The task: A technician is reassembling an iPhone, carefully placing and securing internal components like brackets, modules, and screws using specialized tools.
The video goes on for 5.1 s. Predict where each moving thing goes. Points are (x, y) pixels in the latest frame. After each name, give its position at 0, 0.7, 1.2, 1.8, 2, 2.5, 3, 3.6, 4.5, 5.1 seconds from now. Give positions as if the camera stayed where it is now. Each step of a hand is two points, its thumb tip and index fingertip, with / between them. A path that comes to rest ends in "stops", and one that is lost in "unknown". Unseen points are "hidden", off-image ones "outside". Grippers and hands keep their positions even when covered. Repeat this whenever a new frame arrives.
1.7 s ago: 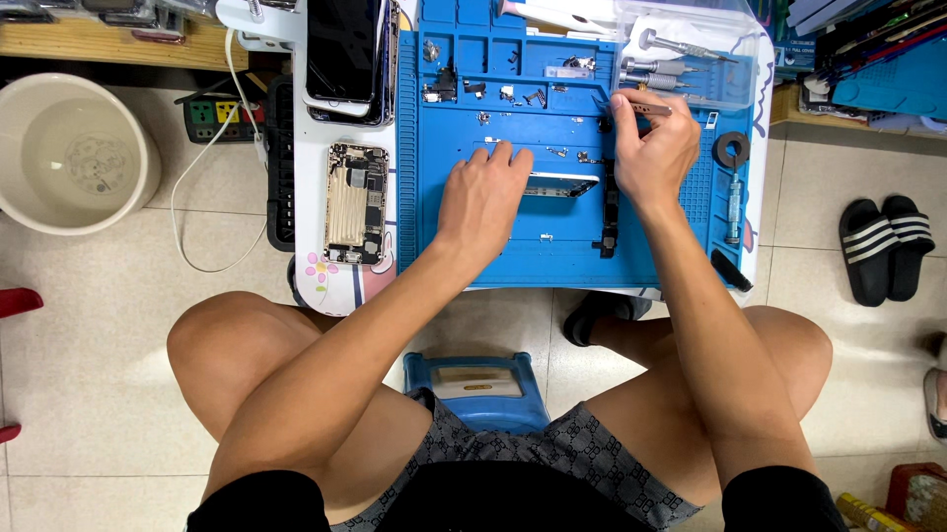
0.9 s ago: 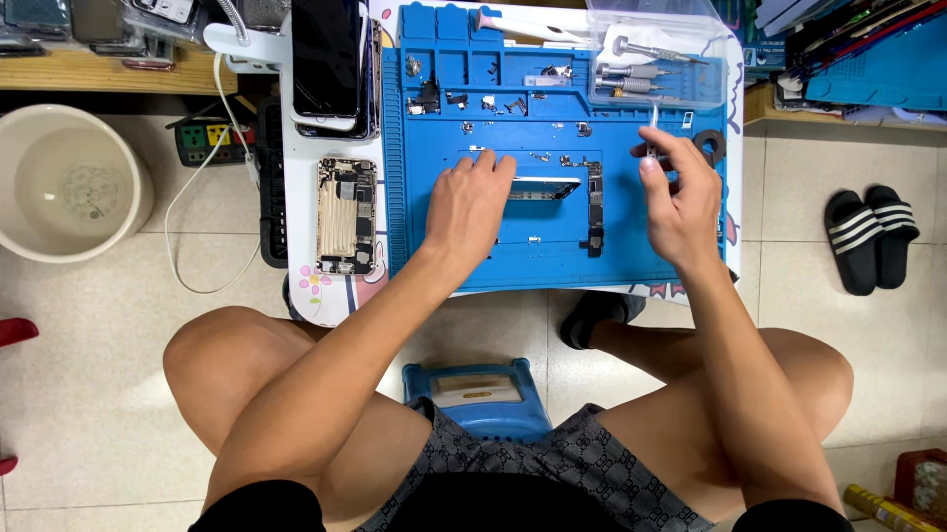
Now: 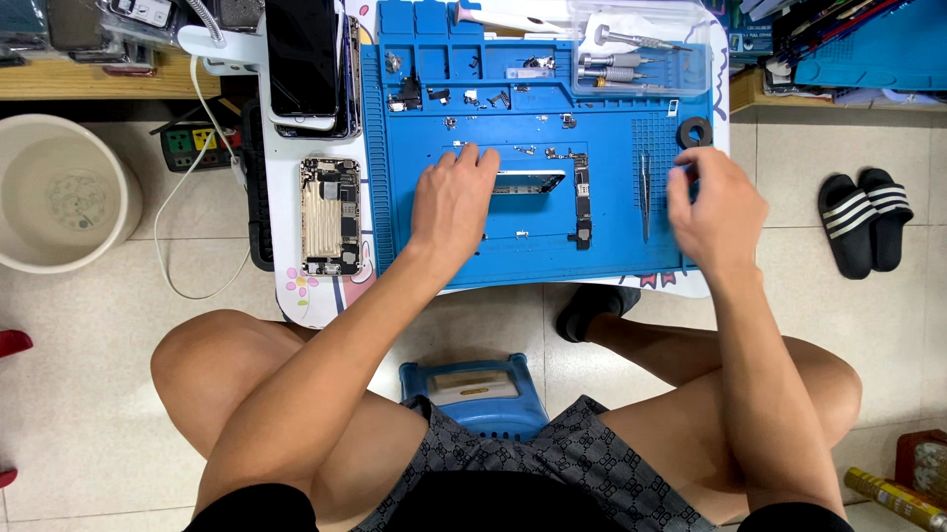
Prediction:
silver iPhone housing: (511, 182) (510, 182) (511, 183) (503, 182) (499, 181) (498, 180) (500, 176) (497, 174) (487, 175) (485, 180)
light blue precision screwdriver: (691, 176) (715, 181) (684, 150) (522, 172) (514, 175) (514, 173) (513, 174) hidden hidden hidden
left hand: (468, 190)/(484, 175) (456, 198)/(481, 181) (452, 200)/(481, 185) (472, 184)/(491, 171) (473, 182)/(492, 169) (475, 179)/(490, 169) (475, 177)/(486, 171) (475, 180)/(478, 182) (455, 172)/(469, 172) (459, 172)/(483, 150)
right hand: (678, 166)/(676, 162) (712, 182)/(723, 191) (681, 137)/(687, 135) (516, 167)/(520, 175) (510, 171)/(513, 178) (509, 169)/(514, 177) (506, 169)/(504, 161) (502, 157)/(500, 153) (503, 159)/(488, 142) (501, 161)/(501, 148)

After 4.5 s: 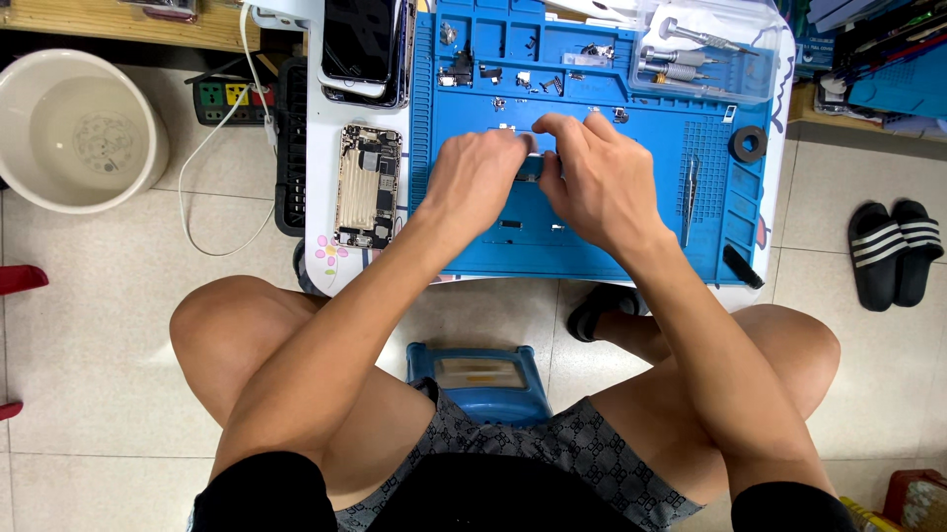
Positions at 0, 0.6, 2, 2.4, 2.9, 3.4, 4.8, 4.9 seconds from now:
left hand: (501, 155)/(515, 157) (503, 156)/(531, 136) (503, 164)/(523, 152) (506, 165)/(526, 149) (509, 164)/(523, 150) (507, 165)/(523, 154) (520, 188)/(524, 144) (520, 188)/(524, 142)
right hand: (555, 148)/(542, 127) (551, 149)/(554, 136) (555, 149)/(552, 152) (556, 151)/(548, 150) (555, 154)/(547, 148) (560, 151)/(557, 142) (546, 169)/(548, 164) (547, 171)/(549, 165)

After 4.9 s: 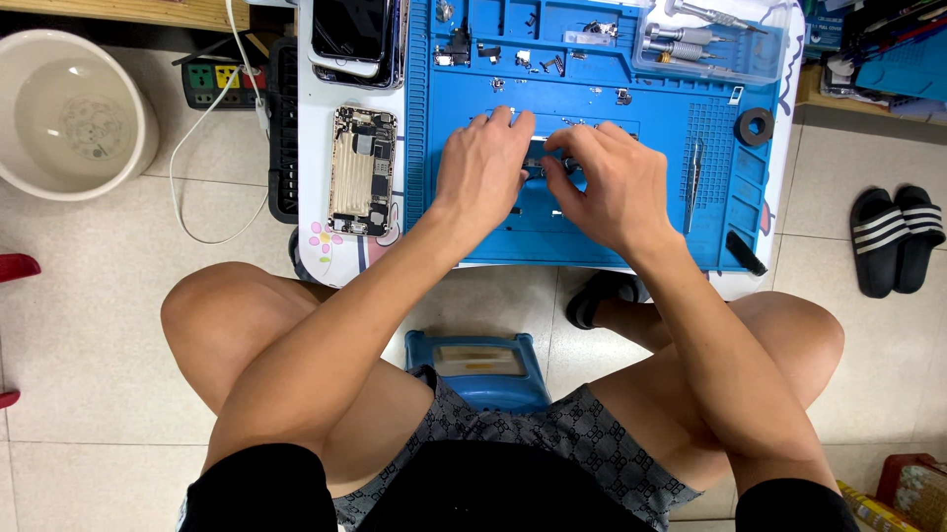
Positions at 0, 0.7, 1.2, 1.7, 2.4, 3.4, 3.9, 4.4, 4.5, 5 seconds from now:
light blue precision screwdriver: (567, 163) (568, 165) (600, 150) (594, 151) (594, 151) (585, 152) (588, 152) (585, 153) hidden hidden
left hand: (521, 173)/(525, 125) (519, 175)/(526, 123) (514, 174)/(523, 125) (509, 168)/(522, 130) (504, 151)/(524, 126) stops
right hand: (549, 154)/(551, 148) (552, 155)/(551, 150) (580, 131)/(576, 125) (575, 132)/(574, 125) (575, 133)/(574, 126) (568, 135)/(567, 127) (570, 133)/(571, 122) (562, 135)/(569, 124) (562, 135)/(569, 126) (569, 130)/(567, 126)

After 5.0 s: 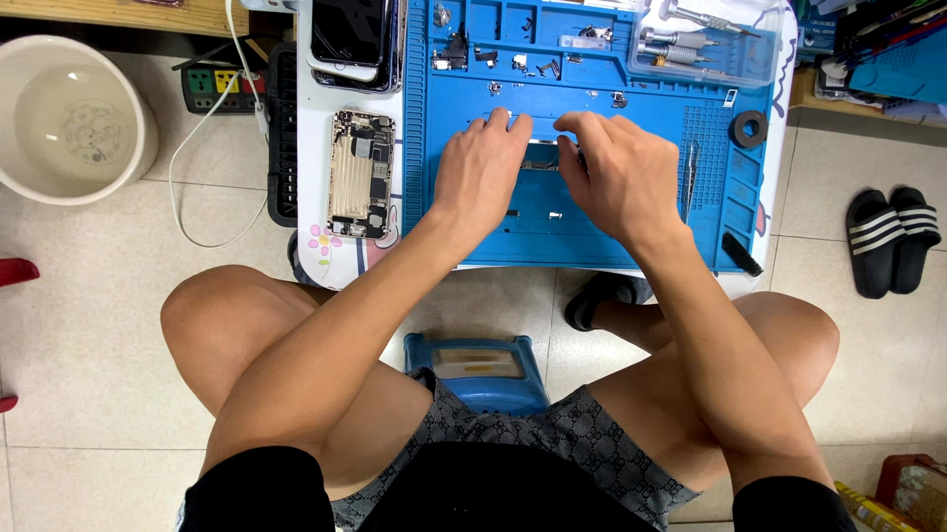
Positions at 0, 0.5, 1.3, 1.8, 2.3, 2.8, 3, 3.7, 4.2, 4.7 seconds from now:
left hand: (500, 156)/(519, 130) (499, 155)/(518, 129) (524, 165)/(511, 149) (525, 165)/(513, 150) (523, 165)/(512, 152) (510, 171)/(516, 137) (499, 166)/(519, 130) (505, 145)/(524, 118) (494, 150)/(527, 129) (507, 155)/(525, 125)
right hand: (565, 133)/(563, 129) (561, 130)/(547, 109) (571, 138)/(566, 133) (569, 140)/(558, 128) (568, 144)/(564, 135) (565, 149)/(559, 138) (564, 143)/(562, 134) (572, 143)/(571, 127) (572, 144)/(569, 132) (575, 153)/(569, 139)

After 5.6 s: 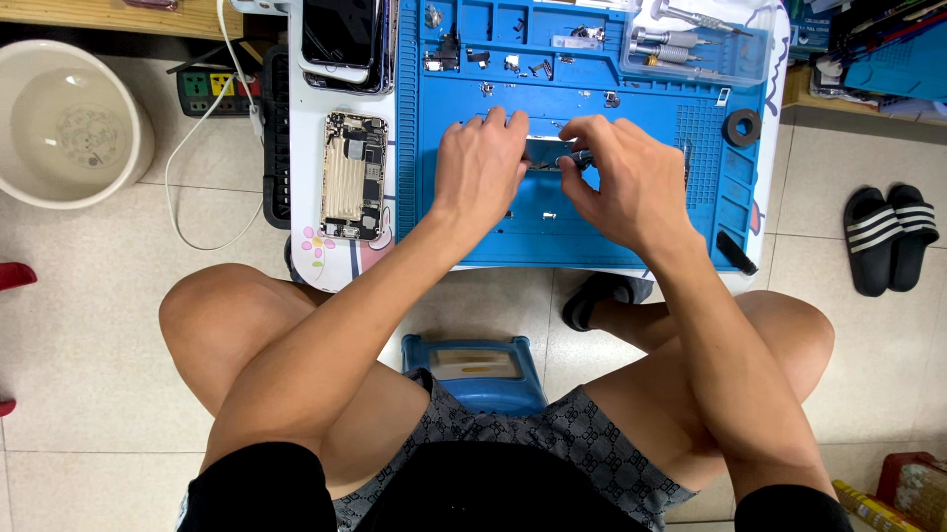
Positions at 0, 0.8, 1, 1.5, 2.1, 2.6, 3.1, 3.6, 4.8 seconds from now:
light blue precision screwdriver: (579, 158) (574, 165) (574, 165) (574, 163) (578, 165) (580, 171) (583, 179) (585, 184) (731, 91)
right hand: (564, 151)/(566, 136) (556, 162)/(557, 149) (555, 162)/(556, 150) (554, 165)/(557, 150) (563, 170)/(560, 153) (563, 177)/(566, 168) (572, 187)/(573, 167) (572, 190)/(575, 165) (758, 88)/(752, 77)

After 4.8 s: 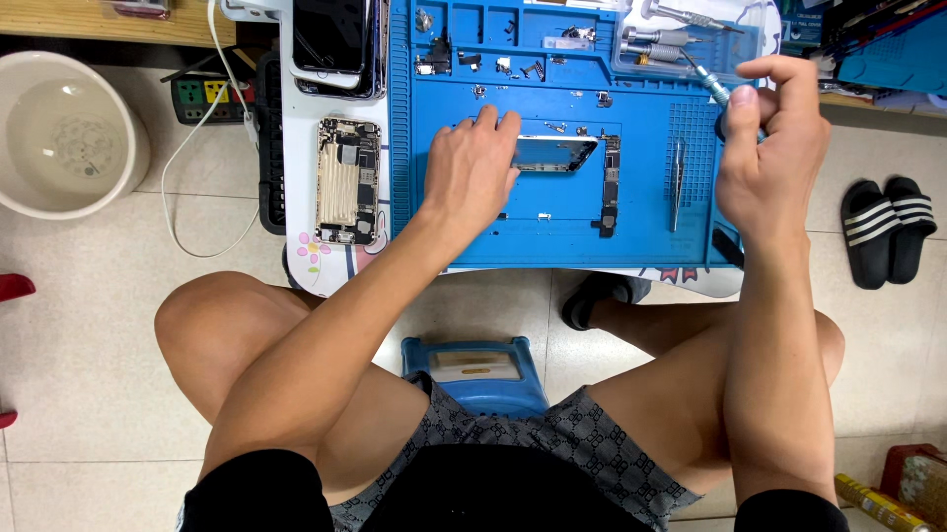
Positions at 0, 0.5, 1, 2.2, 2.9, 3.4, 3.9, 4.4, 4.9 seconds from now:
curved metal tweezers: (676, 185) (676, 185) (676, 185) (676, 185) (676, 185) (676, 185) (676, 185) (692, 176) (678, 157)
light blue precision screwdriver: (719, 92) (760, 139) (738, 166) hidden hidden hidden hidden hidden hidden
left hand: (516, 172)/(505, 138) (474, 169)/(501, 144) (510, 171)/(502, 138) (508, 177)/(507, 138) stops
right hand: (746, 88)/(740, 78) (770, 138)/(785, 121) (732, 169)/(749, 165) (689, 144)/(672, 150) (665, 145)/(662, 139) (668, 136)/(668, 136) (688, 149)/(698, 166) (682, 167)/(692, 180) (666, 144)/(664, 142)

